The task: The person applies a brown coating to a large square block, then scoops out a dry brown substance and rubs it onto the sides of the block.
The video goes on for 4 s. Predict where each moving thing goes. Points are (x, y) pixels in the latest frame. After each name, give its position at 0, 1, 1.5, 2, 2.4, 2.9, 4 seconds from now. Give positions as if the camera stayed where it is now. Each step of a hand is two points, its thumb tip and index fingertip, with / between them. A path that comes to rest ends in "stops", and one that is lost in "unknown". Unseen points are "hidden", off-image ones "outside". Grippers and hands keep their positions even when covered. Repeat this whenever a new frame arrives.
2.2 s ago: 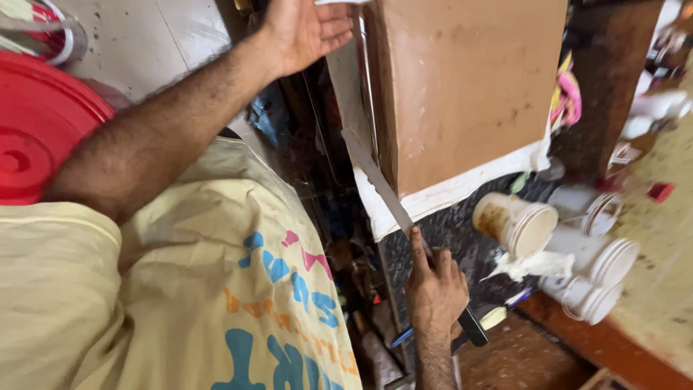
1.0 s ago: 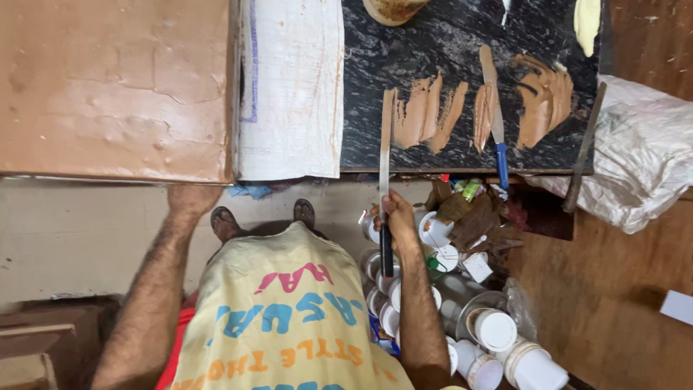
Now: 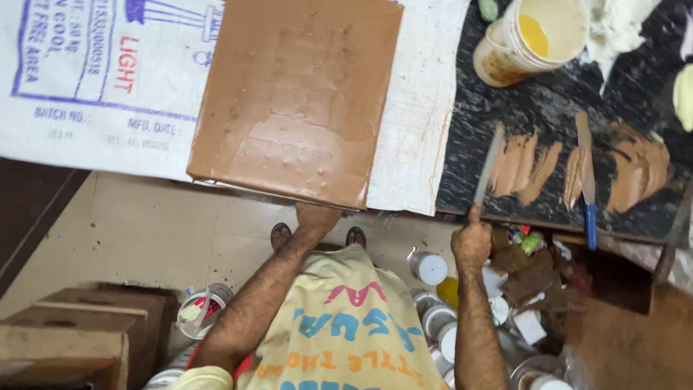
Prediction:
long knife with black handle: (481, 195) (648, 256) (675, 207) (661, 212) stops
palette knife with blue handle: (587, 177) (587, 177) (587, 177) (587, 177) (587, 167) (469, 174) (564, 168)
left hand: (343, 198)/(339, 185) (344, 187)/(330, 176) (324, 187)/(300, 166) (302, 192)/(271, 157) (316, 188)/(291, 152) (315, 189)/(289, 160) (321, 190)/(302, 141)
right hand: (463, 230)/(478, 204) (589, 270)/(592, 272) (648, 221)/(655, 225) (596, 224)/(620, 212) (596, 215)/(610, 194) (478, 221)/(485, 203) (557, 195)/(565, 188)

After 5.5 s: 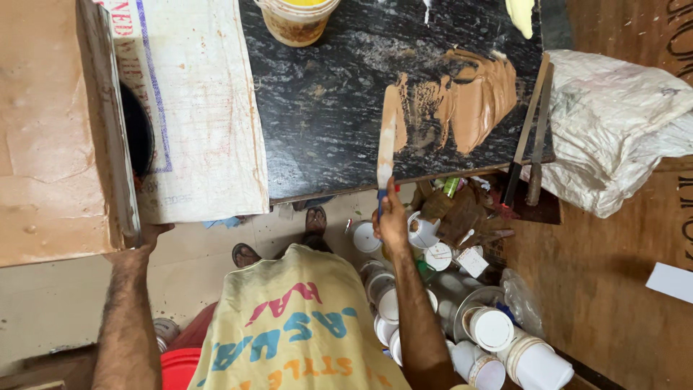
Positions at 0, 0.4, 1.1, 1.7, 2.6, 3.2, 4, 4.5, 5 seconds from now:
palette knife with blue handle: (387, 152) (444, 158) (379, 108) (418, 155) (416, 126) stops
crumpled orange cloth: hidden hidden hidden hidden hidden (246, 251) (217, 147) (225, 155) (232, 134)
left hand: (181, 222)/(132, 176) (179, 222)/(141, 193) (167, 213)/(154, 208) (178, 220)/(140, 199) (177, 229)/(170, 217) (164, 272)/(156, 263) (120, 172)/(87, 161) (105, 142)/(68, 126) (98, 148)/(60, 128)
right hand: (384, 199)/(389, 180) (432, 208)/(442, 195) (392, 152)/(399, 135) (415, 218)/(422, 199) (257, 281)/(251, 254) (248, 232)/(242, 233) (203, 167)/(204, 151) (211, 173)/(213, 157) (213, 147)/(217, 130)

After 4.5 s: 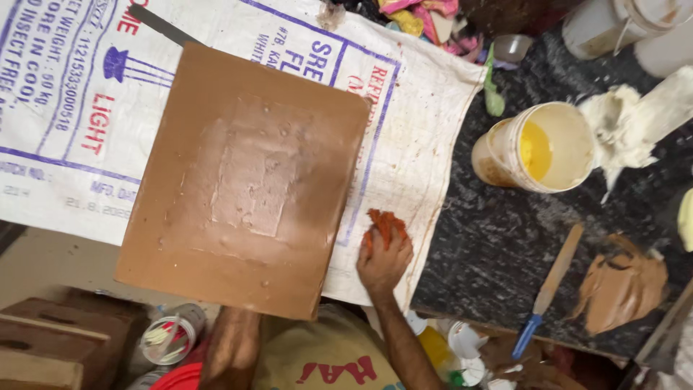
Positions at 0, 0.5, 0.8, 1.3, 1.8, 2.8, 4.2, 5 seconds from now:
crumpled orange cloth: (386, 230) (404, 218) (404, 221) (458, 197) (391, 241) (372, 271) (99, 197) (99, 197)
white triangular scraper: hidden hidden hidden (467, 24) (483, 38) (508, 115) (415, 298) (379, 126)
left hand: (300, 177)/(284, 154) (292, 178)/(277, 153) (288, 196)/(271, 173) (368, 260)/(359, 234) (398, 253)/(384, 233) (380, 273)/(372, 243) (113, 271)/(164, 243) (177, 306)/(174, 264)
right hand: (366, 240)/(375, 227) (384, 223)/(395, 210) (391, 222)/(409, 206) (460, 185)/(452, 194) (480, 60)/(485, 42) (485, 138)/(501, 115) (410, 293)/(426, 280) (377, 139)/(382, 126)

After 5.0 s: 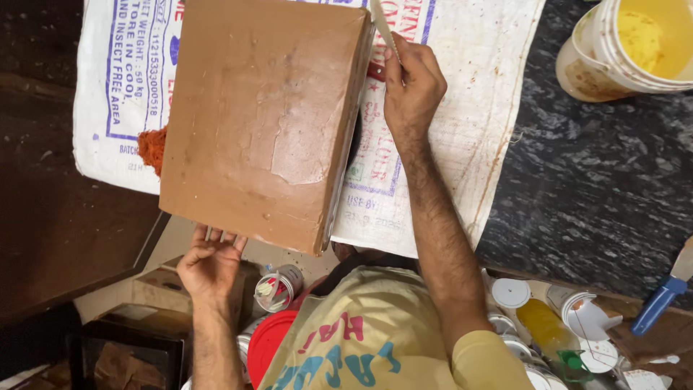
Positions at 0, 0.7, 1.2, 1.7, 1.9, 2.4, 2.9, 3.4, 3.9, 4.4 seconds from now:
large brown frosted rectangular cake: (263, 119) (254, 128) (260, 140) (251, 116) (262, 117) (256, 107) (262, 116) (262, 93) (258, 117) (246, 111)
white triangular scraper: (382, 24) (344, 149) (358, 275) (520, 210) (465, 121) (374, 108) (355, 255) (529, 233) (403, 33) (345, 102)
left hand: (209, 247)/(208, 210) (218, 250)/(212, 210) (230, 247)/(230, 208) (255, 263)/(255, 232) (257, 256)/(262, 218) (281, 254)/(287, 206) (304, 248)/(308, 202) (281, 222)/(294, 196) (227, 244)/(235, 207) (251, 250)/(249, 203)
right hand: (392, 50)/(396, 32) (364, 179)/(363, 161) (398, 288)/(396, 277) (533, 233)/(538, 220) (474, 155)/(480, 136) (387, 146)/(388, 126) (392, 273)/(389, 266) (537, 252)/(542, 241) (420, 69)/(423, 51) (369, 137)/(368, 119)

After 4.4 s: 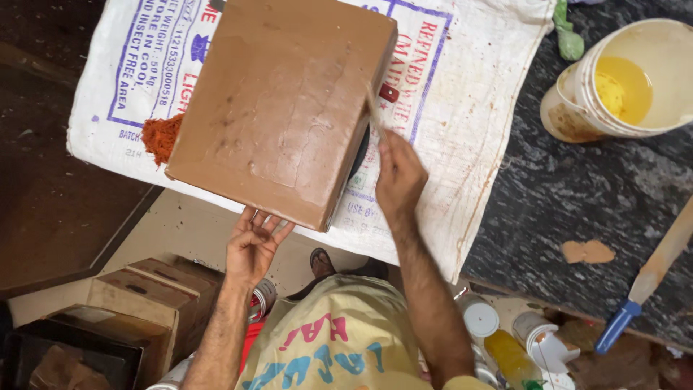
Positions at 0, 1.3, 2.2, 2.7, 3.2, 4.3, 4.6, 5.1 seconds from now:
large brown frosted rectangular cake: (284, 108) (277, 107) (282, 111) (278, 121) (274, 111) (273, 129) (276, 124) (271, 101)
white triangular scraper: (375, 110) (431, 86) (361, 151) (461, 236) (534, 235) (359, 222) (488, 242) (493, 241)
left hand: (262, 240)/(265, 196) (263, 238)/(260, 197) (273, 225)/(271, 185) (281, 226)/(282, 186) (262, 226)/(267, 201) (292, 232)/(293, 192) (300, 230)/(300, 192) (283, 211)/(296, 188)
right hand: (388, 145)/(388, 130) (441, 117)/(443, 102) (372, 179)/(372, 164) (458, 272)/(458, 262) (528, 260)/(529, 252) (373, 248)/(372, 231) (488, 274)/(485, 261) (497, 264)/(502, 255)

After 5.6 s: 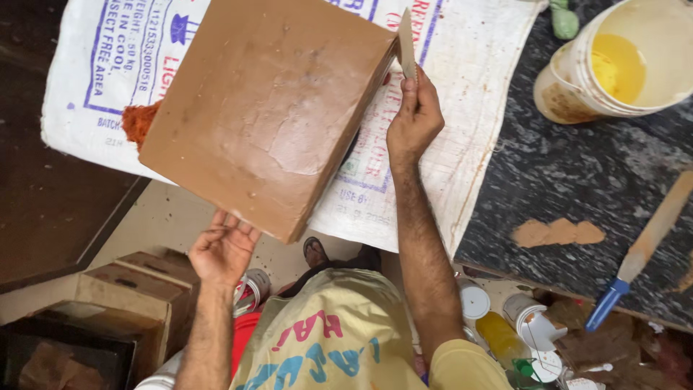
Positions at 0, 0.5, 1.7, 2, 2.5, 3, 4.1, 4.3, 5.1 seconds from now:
large brown frosted rectangular cake: (271, 103) (257, 122) (272, 113) (272, 113) (272, 113) (272, 113) (245, 129) (252, 137) (244, 145)
palette knife with blue handle: (643, 249) (643, 249) (643, 249) (643, 249) outside (607, 283) (625, 293) stops
white triangular scraper: (406, 46) (346, 142) (566, 281) (573, 145) stops
left hand: (217, 229)/(229, 200) (247, 246)/(248, 198) (317, 238)/(319, 223) (352, 248)/(337, 212) (356, 242)/(339, 204) (361, 242)/(341, 207) (271, 267)/(264, 226) (254, 258)/(250, 218) (256, 257)/(260, 211)
right hand: (415, 84)/(420, 68) (367, 182)/(365, 164) (563, 314)/(559, 301) (615, 245)/(628, 240) (658, 309)/(678, 296) (549, 319)/(566, 305) (417, 175)/(407, 165) (394, 87)/(369, 92) (323, 179)/(310, 180)

